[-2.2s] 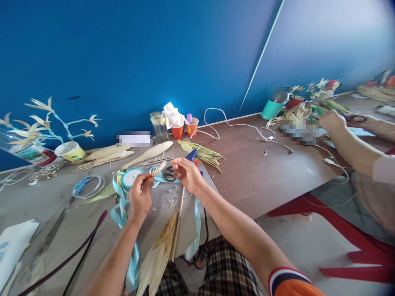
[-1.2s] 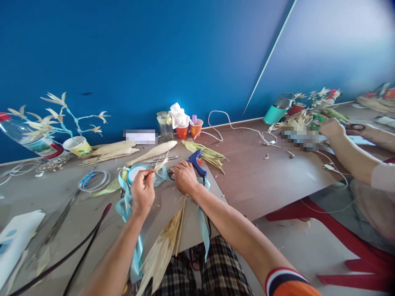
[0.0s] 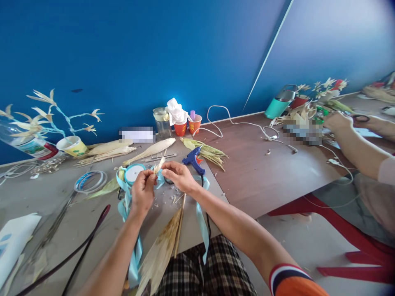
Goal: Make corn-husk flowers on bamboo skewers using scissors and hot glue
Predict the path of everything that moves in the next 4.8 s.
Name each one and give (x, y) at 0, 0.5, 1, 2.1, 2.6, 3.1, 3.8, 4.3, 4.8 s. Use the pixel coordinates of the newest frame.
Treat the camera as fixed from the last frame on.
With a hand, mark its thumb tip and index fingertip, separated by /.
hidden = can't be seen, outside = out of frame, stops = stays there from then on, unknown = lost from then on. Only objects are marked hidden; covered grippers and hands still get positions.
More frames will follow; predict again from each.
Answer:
small corn-husk flower: (159, 166) (165, 168) (166, 172) (150, 167) (145, 164) (141, 163) (134, 163) (126, 163) (127, 163)
left hand: (154, 175)/(154, 175) (161, 176)/(162, 175) (166, 178)/(163, 178) (150, 173)/(148, 174) (148, 172)/(151, 176) (143, 171)/(142, 173) (138, 170)/(139, 172) (131, 170)/(138, 172) (133, 170)/(138, 172)
right hand: (162, 171)/(159, 171) (166, 168)/(166, 174) (171, 163)/(173, 169) (171, 171)/(169, 173) (170, 175)/(169, 173) (176, 167)/(173, 161) (180, 164)/(175, 161) (185, 159)/(180, 156) (187, 197)/(181, 201)

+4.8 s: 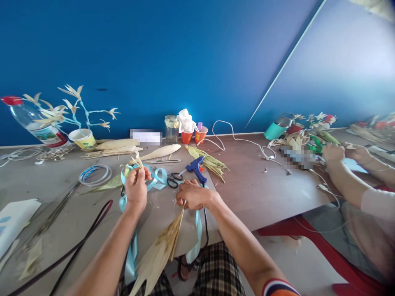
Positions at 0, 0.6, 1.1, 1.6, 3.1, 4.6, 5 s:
small corn-husk flower: (138, 160) (134, 160) (129, 161) (137, 157) (166, 173) (172, 179) (175, 181)
bamboo stick: (180, 222) (174, 179) (158, 229) hidden (177, 171) (172, 177) (176, 179)
large brown-stained corn husk: (158, 253) (158, 253) (145, 258) hidden (182, 163) stops
left hand: (143, 168)/(147, 171) (140, 167)/(144, 171) (136, 167)/(139, 170) (143, 168)/(144, 170) (162, 177)/(159, 177) (164, 180)/(165, 182) (164, 181)/(168, 183)
right hand: (188, 202)/(182, 205) (193, 179)/(187, 179) (162, 223)/(161, 222) unknown

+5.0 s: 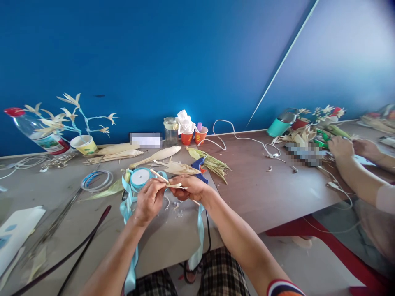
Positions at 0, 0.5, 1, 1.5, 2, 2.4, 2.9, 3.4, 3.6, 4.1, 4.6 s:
small corn-husk flower: (175, 186) (174, 186) (160, 180) (166, 178) (162, 174) (164, 176) (169, 175) (166, 175) (166, 177) (170, 178) (174, 186)
bamboo stick: (173, 185) (174, 184) (193, 168) (177, 176) (172, 179) (170, 179) (173, 178) (172, 177) (170, 178) (171, 182) (174, 186)
left hand: (163, 186)/(167, 188) (163, 187)/(166, 189) (155, 183)/(156, 183) (157, 182)/(157, 183) (154, 181)/(152, 181) (159, 180)/(156, 181) (164, 182)/(164, 181) (161, 180)/(162, 181) (162, 181)/(163, 183) (162, 183)/(164, 185) (164, 187)/(168, 189)
right hand: (169, 182)/(175, 190) (172, 181)/(177, 191) (187, 164)/(190, 175) (176, 170)/(173, 180) (171, 171)/(168, 181) (166, 181)/(166, 180) (167, 177)/(171, 181) (166, 176)/(169, 184) (166, 178)/(173, 187) (168, 180)/(172, 191) (168, 180)/(179, 191)

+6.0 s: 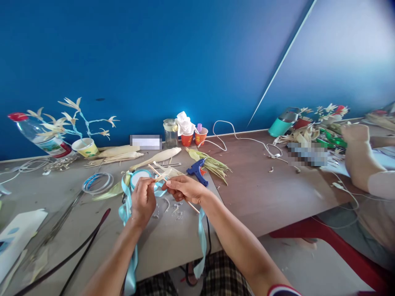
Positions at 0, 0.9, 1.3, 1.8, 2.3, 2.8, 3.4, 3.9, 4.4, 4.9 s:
left hand: (152, 183)/(156, 183) (159, 185)/(162, 186) (158, 186)/(162, 186) (158, 188)/(163, 187) (155, 189)/(159, 188) (149, 182)/(150, 184) (156, 184)/(157, 186) stops
right hand: (164, 182)/(166, 190) (164, 181)/(171, 194) (163, 182)/(170, 195) (164, 185)/(174, 197) (168, 181)/(180, 196) (170, 169)/(166, 189) (169, 173)/(167, 187) (169, 177)/(170, 191) (170, 171)/(171, 187) (166, 182)/(173, 184)

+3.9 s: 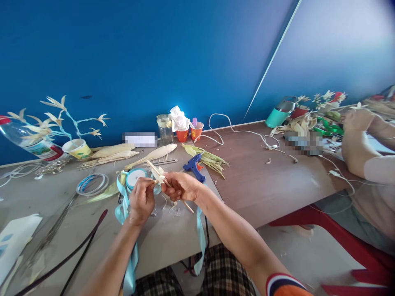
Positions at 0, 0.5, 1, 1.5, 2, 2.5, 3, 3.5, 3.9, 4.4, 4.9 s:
small corn-husk flower: (159, 177) (160, 177) (159, 179) (155, 173) (158, 177) (150, 172) (160, 176) (164, 180) (162, 179) (167, 180) (172, 187)
bamboo stick: (169, 186) (169, 184) (171, 183) (168, 188) (168, 187) (183, 176) (169, 184) (175, 182) (184, 175) (175, 158) (170, 174)
left hand: (152, 184)/(155, 186) (152, 184)/(154, 185) (152, 185)/(153, 186) (145, 182)/(147, 183) (152, 184)/(154, 184) (142, 183)/(142, 184) (152, 184)/(154, 186) (155, 187)/(159, 187) (152, 186)/(154, 187) (158, 184)/(158, 188) (163, 187)/(164, 192)
right hand: (163, 175)/(165, 189) (164, 169)/(166, 186) (160, 180)/(168, 182) (163, 168)/(160, 185) (160, 178)/(166, 191) (176, 162)/(186, 177) (164, 165)/(162, 188) (167, 169)/(176, 186) (180, 157)/(187, 175) (171, 170)/(173, 166) (172, 178)/(179, 182)

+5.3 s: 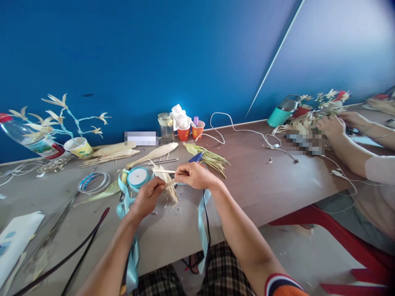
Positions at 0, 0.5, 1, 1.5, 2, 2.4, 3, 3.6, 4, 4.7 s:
small corn-husk flower: (171, 183) (174, 187) (169, 179) (170, 181) (170, 184) (172, 184) (162, 175) (166, 178) (167, 179) (162, 182)
bamboo stick: (171, 172) (171, 172) (173, 167) (171, 167) (168, 171) (171, 162) (174, 163) (166, 174) (166, 168) (165, 174)
right hand: (176, 180)/(180, 181) (176, 178)/(180, 181) (176, 174)/(179, 177) (177, 173)/(178, 176) (175, 173)/(175, 177) (173, 169)/(174, 173) (176, 165)/(174, 175) (166, 177)/(172, 185) (169, 170)/(170, 182) (165, 182)/(168, 186)

